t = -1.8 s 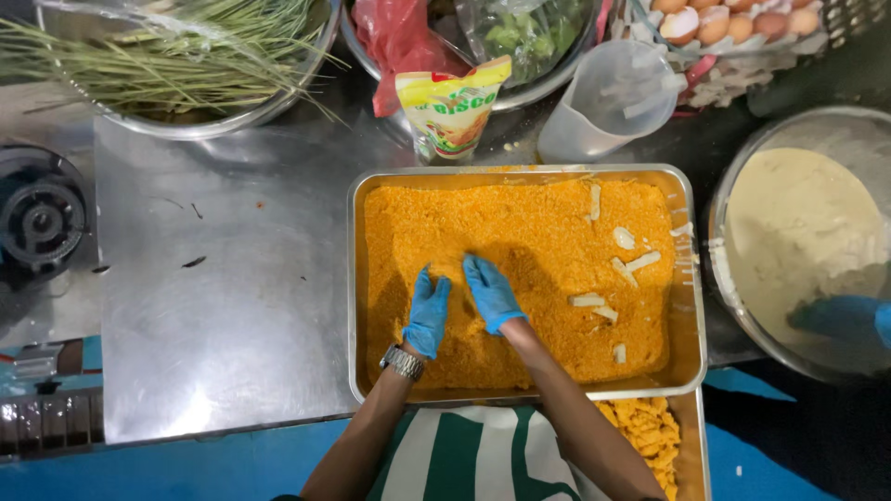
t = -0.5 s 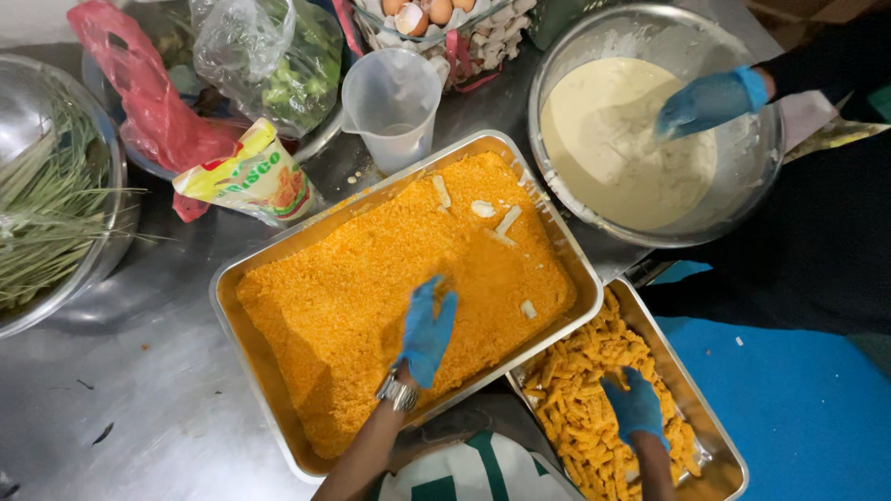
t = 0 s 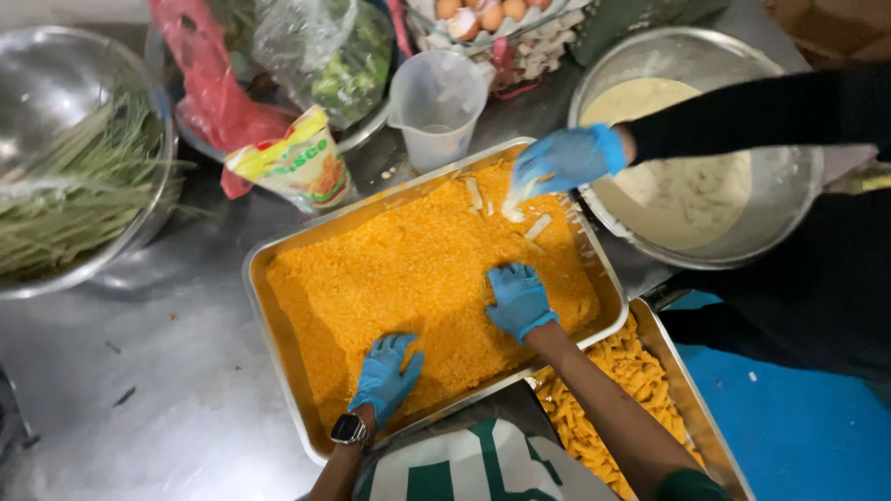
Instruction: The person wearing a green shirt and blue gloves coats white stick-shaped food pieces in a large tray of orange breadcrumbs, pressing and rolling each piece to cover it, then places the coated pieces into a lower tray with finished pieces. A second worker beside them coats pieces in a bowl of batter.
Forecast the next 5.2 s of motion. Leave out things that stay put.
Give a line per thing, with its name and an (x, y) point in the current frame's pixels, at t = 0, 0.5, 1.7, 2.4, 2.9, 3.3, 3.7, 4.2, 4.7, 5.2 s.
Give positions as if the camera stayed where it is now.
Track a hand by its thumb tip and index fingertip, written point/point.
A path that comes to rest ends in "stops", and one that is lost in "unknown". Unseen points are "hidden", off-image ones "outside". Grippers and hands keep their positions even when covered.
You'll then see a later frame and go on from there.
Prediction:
battered white food stick: hidden hidden (427, 337) (454, 326) (623, 409) hidden hidden hidden hidden hidden
battered white food stick: hidden (416, 279) (416, 279) (416, 279) (412, 297) (408, 312) (404, 327) (426, 341) (456, 360) hidden
left hand: (420, 360)/(414, 339) (396, 361)/(402, 346) (363, 336)/(360, 321) (337, 301)/(336, 296) (375, 282)/(361, 280) (390, 272)/(394, 260) (352, 308)/(372, 291) (367, 346)/(383, 329) (368, 275)/(365, 265) (421, 259)/(399, 247)
right hand: (482, 314)/(484, 285) (492, 322)/(506, 315) (430, 304)/(412, 310) (448, 339)/(453, 316) (615, 405)/(619, 394) (468, 332)/(473, 319) (448, 309)/(444, 299) (425, 326)/(442, 311) (456, 363)/(447, 349) (612, 410)/(629, 404)

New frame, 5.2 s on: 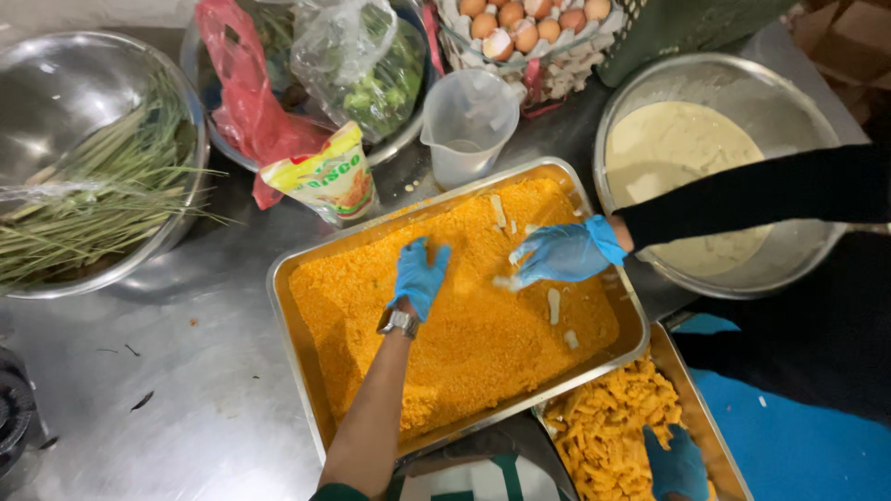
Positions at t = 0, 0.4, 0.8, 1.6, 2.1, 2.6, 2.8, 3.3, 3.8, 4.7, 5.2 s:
breaded food stick: hidden hidden hidden (361, 315) (354, 309) (366, 302) (370, 299) hidden hidden hidden hidden
battered white food stick: hidden hidden hidden hidden hidden hidden hidden hidden (555, 343) (555, 343) (523, 328)
left hand: (447, 251)/(425, 238) (455, 313)/(447, 275) (434, 344)/(420, 312) (344, 370)/(349, 327) (349, 350)/(343, 338) (377, 308)/(363, 285) (374, 304)/(366, 290) (367, 335)/(351, 324) (358, 344)/(349, 330) (450, 353)/(430, 333) (507, 283)/(499, 271)
right hand: (636, 420)/(653, 416) (493, 360)/(501, 349) (459, 324)/(449, 323) (407, 317)/(414, 310) (392, 369)/(386, 338) (393, 280)/(406, 267) (387, 282)/(392, 275) (418, 291)/(418, 281) (384, 322)/(402, 289) (542, 343)/(530, 324) (619, 396)/(631, 389)

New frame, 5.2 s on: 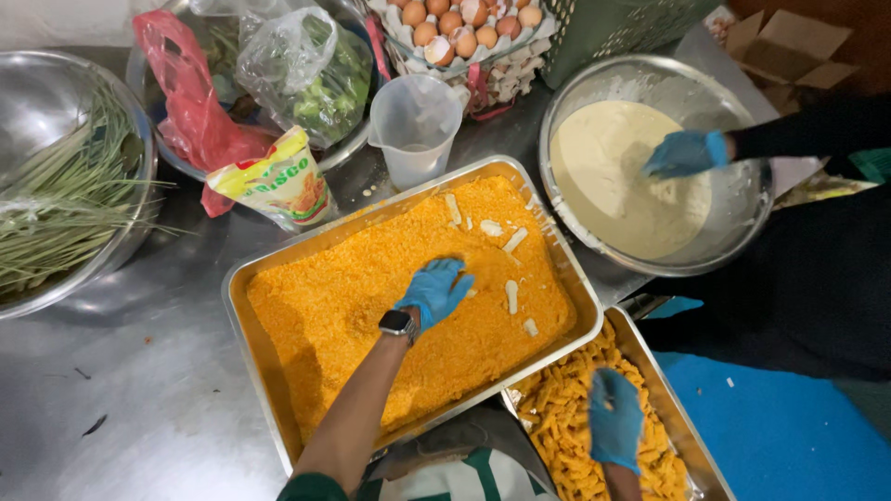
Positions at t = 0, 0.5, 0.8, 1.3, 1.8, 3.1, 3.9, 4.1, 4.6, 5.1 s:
battered white food stick: (435, 289) (419, 285) (411, 283) (283, 340) (248, 350) hidden hidden hidden hidden hidden
left hand: (467, 280)/(459, 270) (450, 293)/(438, 288) (439, 306)/(423, 293) (339, 358)/(330, 337) (329, 351)/(324, 336) (430, 321)/(418, 309) (386, 326)/(389, 314) (386, 330)/(382, 318) (382, 252)/(373, 242) (383, 242)/(381, 237)
right hand: (584, 383)/(595, 375) (488, 314)/(492, 305) (457, 303)/(460, 290) (371, 305)/(377, 301) (366, 298)/(353, 313) (533, 347)/(541, 341) (415, 306)/(419, 296) (420, 316)/(413, 313) (600, 389)/(597, 382) (466, 306)/(472, 284)

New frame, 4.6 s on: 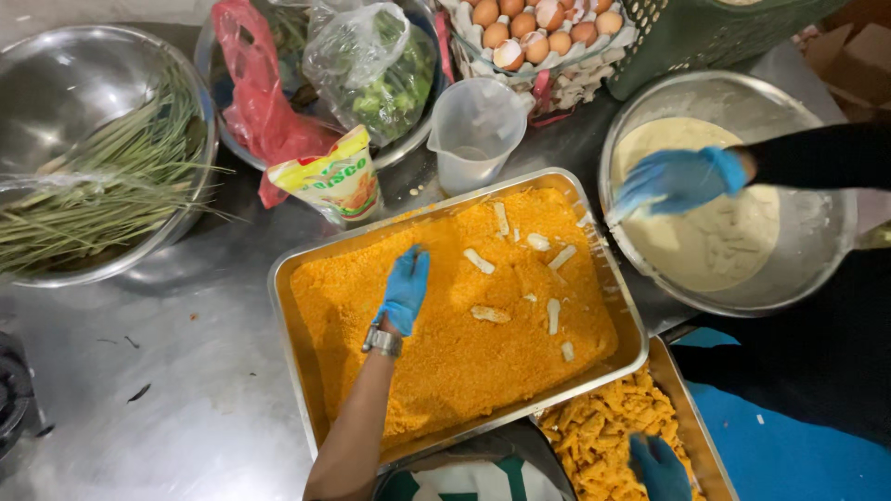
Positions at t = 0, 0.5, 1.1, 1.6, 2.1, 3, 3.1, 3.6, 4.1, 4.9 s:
battered white food stick: hidden hidden (410, 300) (444, 339) hidden hidden hidden (371, 328) hidden hidden
left hand: (422, 254)/(415, 243) (425, 245)/(423, 239) (372, 303)/(376, 279) (403, 343)/(387, 326) (413, 362)/(400, 342) (389, 321)/(376, 311) (389, 324)/(378, 312) (367, 351)/(355, 338) (356, 340)/(349, 317) (437, 279)/(435, 268)
right hand: (633, 421)/(629, 413) (504, 321)/(513, 300) (442, 259)/(413, 274) (446, 356)/(451, 327) (468, 329)/(471, 313) (410, 331)/(428, 307) (409, 331)/(422, 311) (420, 321)/(432, 313) (377, 317)/(380, 302) (589, 385)/(583, 370)

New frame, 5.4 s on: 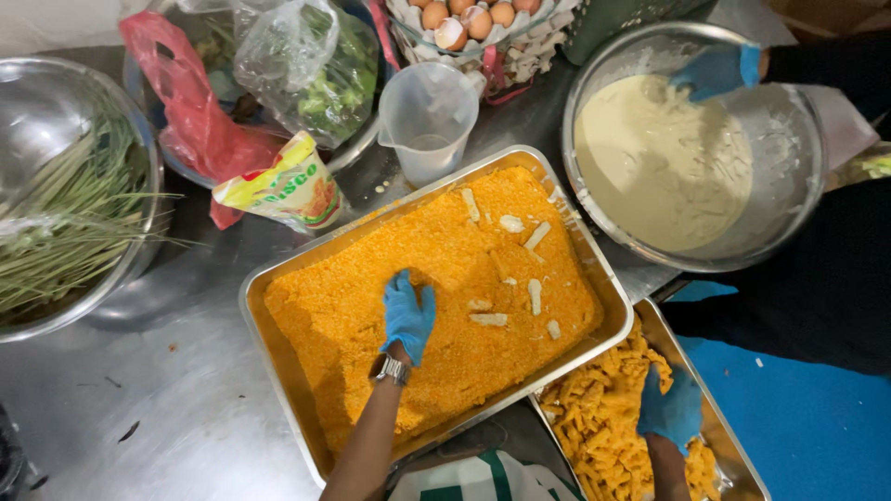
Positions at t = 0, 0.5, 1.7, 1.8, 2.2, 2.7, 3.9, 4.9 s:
battered white food stick: (455, 251) (455, 251) (455, 251) (455, 251) (429, 372) (492, 375) hidden hidden
battered white food stick: (489, 319) (489, 319) (489, 319) (489, 319) (489, 319) (489, 319) (489, 319) (429, 346)
left hand: (428, 283)/(404, 268) (390, 297)/(391, 279) (381, 371)/(369, 346) (392, 372)/(383, 348) (374, 362)/(377, 339) (383, 380)/(400, 361) (407, 385)/(387, 353) (384, 372)/(356, 361)
right hand: (649, 369)/(665, 363) (405, 282)/(420, 253) (415, 312)/(419, 307) (417, 319)/(420, 317) (444, 374)/(432, 354) (475, 361)/(460, 346) (418, 307)/(420, 294) (407, 322)/(412, 319)

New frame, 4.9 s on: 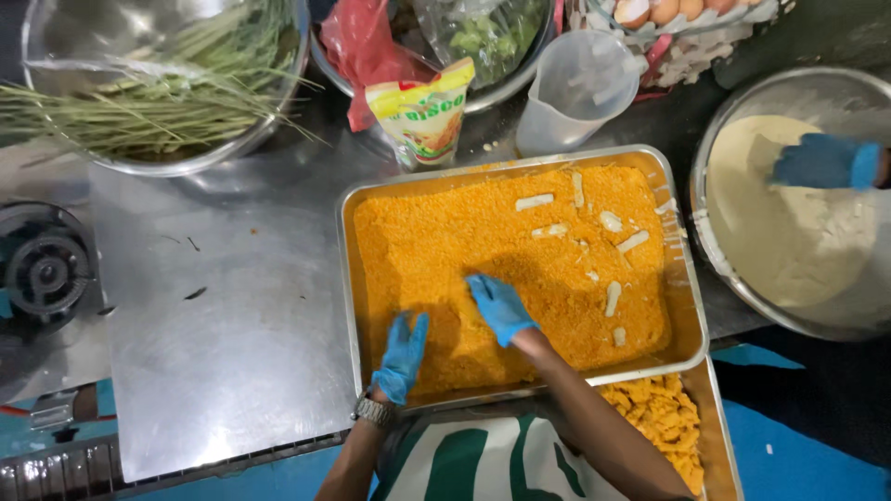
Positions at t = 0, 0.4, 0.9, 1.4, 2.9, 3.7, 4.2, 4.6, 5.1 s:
battered white food stick: (492, 310) (465, 312) (650, 370) hidden hidden hidden hidden hidden hidden
battered white food stick: (548, 231) (548, 231) (548, 231) (548, 231) hidden hidden hidden (459, 314) (452, 270)
breaded food stick: hidden hidden hidden hidden hidden (420, 312) (441, 310) (414, 299) (431, 267)
left hand: (428, 323)/(405, 304) (408, 316)/(399, 304) (490, 304)/(497, 284) (557, 307)/(545, 252) (473, 307)/(465, 301) (433, 324)/(423, 302) (436, 301)/(434, 293) (421, 308)/(420, 295) (430, 298)/(424, 287)
right hand: (470, 283)/(472, 282) (454, 314)/(459, 302) (638, 378)/(637, 366) (593, 351)/(607, 347) (488, 280)/(491, 274) (473, 267)/(481, 258) (448, 324)/(466, 309) (453, 327)/(456, 304) (441, 267)/(456, 267)

